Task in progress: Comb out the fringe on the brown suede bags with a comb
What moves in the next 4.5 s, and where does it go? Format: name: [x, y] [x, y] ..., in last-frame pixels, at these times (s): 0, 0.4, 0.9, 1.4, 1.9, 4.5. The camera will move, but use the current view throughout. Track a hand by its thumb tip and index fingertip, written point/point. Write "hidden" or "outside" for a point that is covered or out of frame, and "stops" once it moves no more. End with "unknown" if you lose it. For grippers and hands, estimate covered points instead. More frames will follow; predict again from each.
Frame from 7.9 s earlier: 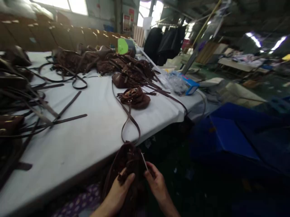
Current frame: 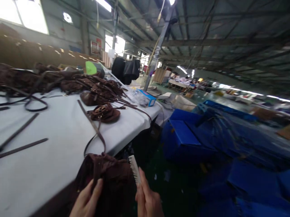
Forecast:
brown suede fringed bag: hidden [102, 184] [108, 182] [105, 179] [102, 187] [84, 190]
white comb: [135, 170] [137, 168] [161, 175] [122, 173] [156, 179] [92, 170]
right hand: [138, 187]/[137, 170] [147, 186]/[139, 170] [163, 179]/[159, 174] [133, 190]/[127, 174] [159, 186]/[153, 180] [97, 174]/[93, 166]

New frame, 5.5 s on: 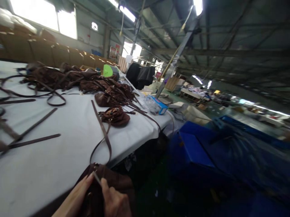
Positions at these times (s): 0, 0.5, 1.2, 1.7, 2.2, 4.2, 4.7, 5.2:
brown suede fringed bag: hidden hidden [103, 197] [100, 202] [105, 200] hidden hidden [58, 196]
white comb: [98, 179] [120, 175] [135, 170] [118, 172] [135, 175] hidden hidden [115, 146]
right hand: [106, 196]/[103, 179] [131, 192]/[124, 173] [133, 180]/[133, 169] [131, 190]/[120, 171] [133, 175]/[134, 169] unknown

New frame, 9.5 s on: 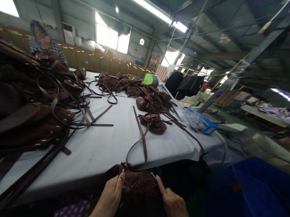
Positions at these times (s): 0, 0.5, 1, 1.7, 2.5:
white comb: [154, 177] [176, 185] [136, 191] [152, 177] [182, 188]
left hand: [125, 172]/[130, 184] [126, 177]/[130, 170] [125, 184]/[127, 179] [125, 172]/[126, 172] [120, 176]/[121, 175]
right hand: [173, 194]/[158, 176] [176, 188]/[175, 180] [148, 207]/[139, 189] [158, 198]/[151, 178] [195, 207]/[186, 190]

